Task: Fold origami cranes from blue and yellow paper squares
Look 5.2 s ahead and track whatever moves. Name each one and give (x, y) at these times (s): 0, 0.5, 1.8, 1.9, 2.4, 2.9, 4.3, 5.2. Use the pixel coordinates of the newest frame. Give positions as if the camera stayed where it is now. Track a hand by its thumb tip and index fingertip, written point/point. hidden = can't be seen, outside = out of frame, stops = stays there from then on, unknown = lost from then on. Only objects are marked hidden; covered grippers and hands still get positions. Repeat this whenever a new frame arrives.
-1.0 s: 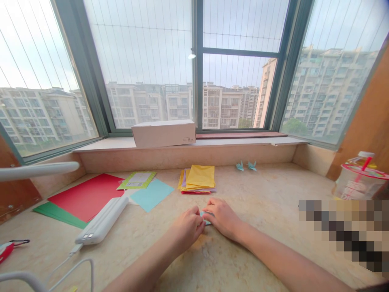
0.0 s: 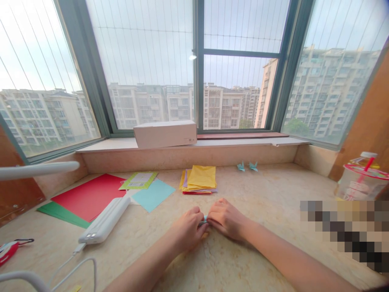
light blue origami paper: (205, 220) (206, 220) (205, 204) (205, 205) (207, 207) (204, 206) (208, 210) (208, 212)
left hand: (206, 224)/(204, 229) (203, 219)/(205, 217) (211, 208)/(209, 207) (213, 210)/(211, 208) (213, 211)/(215, 207) (214, 211)/(214, 208) (213, 217)/(215, 211) (211, 209)/(211, 212)
right hand: (209, 221)/(209, 225) (206, 218)/(206, 221) (209, 206)/(207, 205) (208, 209)/(206, 208) (214, 206)/(208, 204) (211, 210)/(205, 208) (213, 212)/(210, 213) (210, 210)/(211, 207)

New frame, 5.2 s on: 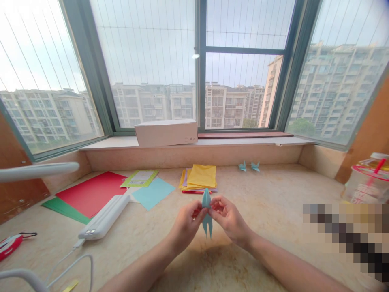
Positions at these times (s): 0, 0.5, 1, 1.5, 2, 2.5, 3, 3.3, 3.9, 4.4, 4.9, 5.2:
light blue origami paper: (207, 212) (208, 216) (209, 215) (210, 224) (210, 211) (208, 210) (208, 209) (209, 210) (211, 211) stops
left hand: (209, 209)/(210, 212) (210, 212)/(209, 197) (209, 212)/(207, 212) (215, 216)/(210, 222) (207, 210)/(210, 209) (211, 212)/(207, 206) (207, 206)/(203, 198) (211, 210)/(210, 202) (209, 209)/(212, 210) (207, 208)/(211, 211) (210, 212)/(214, 208) (211, 213)/(215, 208)
right hand: (208, 210)/(210, 207) (211, 209)/(211, 206) (213, 212)/(210, 211) (210, 211)/(207, 211) (213, 210)/(210, 207) (212, 210)/(210, 208) (212, 209)/(213, 193) (213, 208)/(212, 195) (212, 208)/(209, 198) (212, 208)/(207, 201) stops

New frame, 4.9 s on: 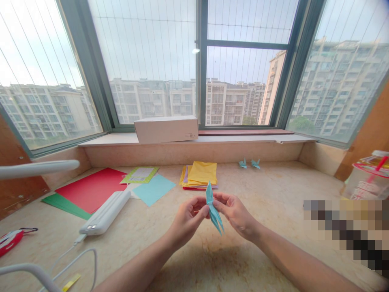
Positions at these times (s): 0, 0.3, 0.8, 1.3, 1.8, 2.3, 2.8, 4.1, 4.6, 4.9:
light blue origami paper: (212, 208) (213, 209) (212, 209) (210, 208) (205, 197) (202, 194) (200, 195) (208, 198) (210, 200) (212, 207)
left hand: (211, 208)/(215, 205) (212, 209)/(216, 204) (211, 208)/(212, 211) (210, 205)/(212, 210) (207, 202)/(206, 200) (204, 197)/(201, 198) (204, 198)/(201, 198) (210, 209)/(206, 219) (212, 208)/(204, 200) (213, 213)/(214, 214)
right hand: (213, 202)/(206, 198) (214, 201)/(206, 199) (213, 207)/(206, 201) (212, 205)/(208, 196) (207, 216)/(202, 208) (208, 211)/(204, 213) (209, 207)/(206, 212) (215, 208)/(212, 209) (213, 205)/(214, 203) (215, 202)/(214, 202)

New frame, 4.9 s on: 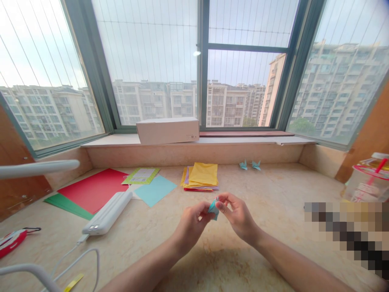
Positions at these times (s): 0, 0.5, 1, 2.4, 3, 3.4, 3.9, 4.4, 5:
light blue origami paper: (213, 208) (215, 213) (211, 212) (211, 204) (212, 208) (212, 210) (212, 204) (211, 201) (212, 199)
left hand: (215, 214)/(216, 215) (214, 212)/(217, 214) (212, 207)/(211, 212) (214, 206)/(214, 211) (211, 206)/(211, 215) (215, 215)/(212, 208) (210, 207)/(212, 214) (211, 205)/(210, 203) (215, 210)/(218, 202)
right hand: (216, 203)/(215, 203) (217, 204)/(216, 204) (215, 206)/(213, 200) (216, 200)/(216, 204) (214, 204)/(212, 205) (215, 202)/(213, 205) (213, 206)/(208, 206) (212, 208)/(208, 202) (215, 205)/(212, 205)

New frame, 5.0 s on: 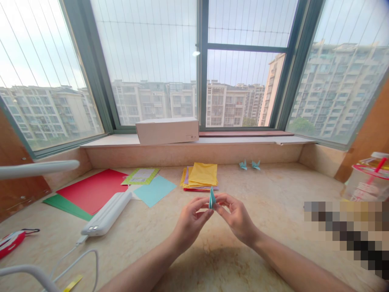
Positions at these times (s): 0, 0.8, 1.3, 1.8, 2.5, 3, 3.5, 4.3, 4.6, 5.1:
light blue origami paper: (212, 200) (211, 200) (212, 203) (212, 206) (213, 209) (213, 211) (213, 204) stops
left hand: (214, 210)/(218, 202) (212, 206)/(213, 203) (213, 209)/(213, 194) (212, 212)/(212, 192) (213, 215)/(214, 195) (213, 212)/(217, 201) (211, 207)/(210, 211) (214, 208)/(210, 208) (210, 205)/(209, 206) (212, 206)/(208, 204)
right hand: (214, 205)/(212, 205) (215, 205)/(217, 199) (215, 205)/(214, 194) (215, 206)/(212, 195) (217, 203)/(215, 202) (219, 204)/(217, 205) (213, 207)/(212, 208) stops

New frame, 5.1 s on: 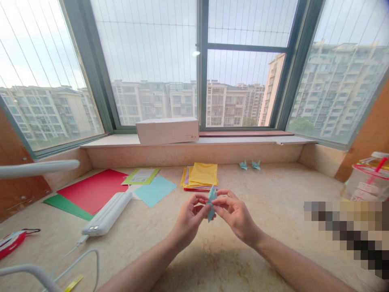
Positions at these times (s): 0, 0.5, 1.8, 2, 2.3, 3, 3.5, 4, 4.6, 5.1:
light blue origami paper: (211, 204) (210, 203) (211, 202) (210, 206) (211, 209) (212, 205) (210, 205) (211, 206) (214, 214) (213, 214)
left hand: (213, 206)/(209, 203) (214, 208)/(212, 203) (210, 205)/(213, 204) (208, 206)/(212, 202) (209, 208)/(213, 200) (213, 210)/(213, 212) (210, 205)/(207, 196) (210, 205)/(211, 208) (216, 212)/(213, 219) (215, 212)/(216, 215)
right hand: (215, 208)/(211, 206) (213, 206)/(209, 201) (215, 204)/(213, 203) (217, 208)/(213, 205) (218, 216)/(212, 208) (219, 206)/(214, 205) (214, 208)/(210, 206) (214, 204)/(210, 195) (213, 205)/(210, 208) (215, 204)/(214, 203)

